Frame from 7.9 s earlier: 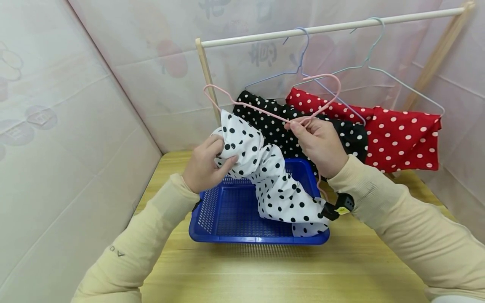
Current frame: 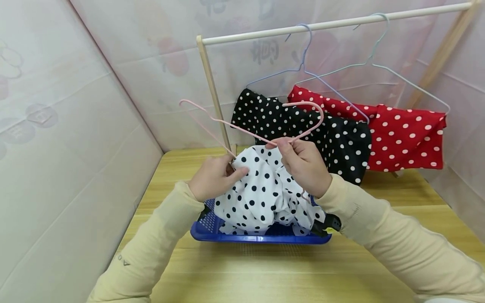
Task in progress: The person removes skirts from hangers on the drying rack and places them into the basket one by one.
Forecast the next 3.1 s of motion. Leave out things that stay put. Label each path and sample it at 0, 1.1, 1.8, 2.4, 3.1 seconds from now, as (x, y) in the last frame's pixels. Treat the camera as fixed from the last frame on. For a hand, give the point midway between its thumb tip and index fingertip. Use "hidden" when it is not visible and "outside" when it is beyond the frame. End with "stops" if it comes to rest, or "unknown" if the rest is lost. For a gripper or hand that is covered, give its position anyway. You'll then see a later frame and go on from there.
pink hanger: (275, 143) (268, 145) (271, 143) (277, 138) (298, 120)
left hand: (246, 170) (236, 191) (240, 194) (232, 193) (214, 185)
right hand: (277, 145) (270, 146) (273, 144) (279, 138) (303, 120)

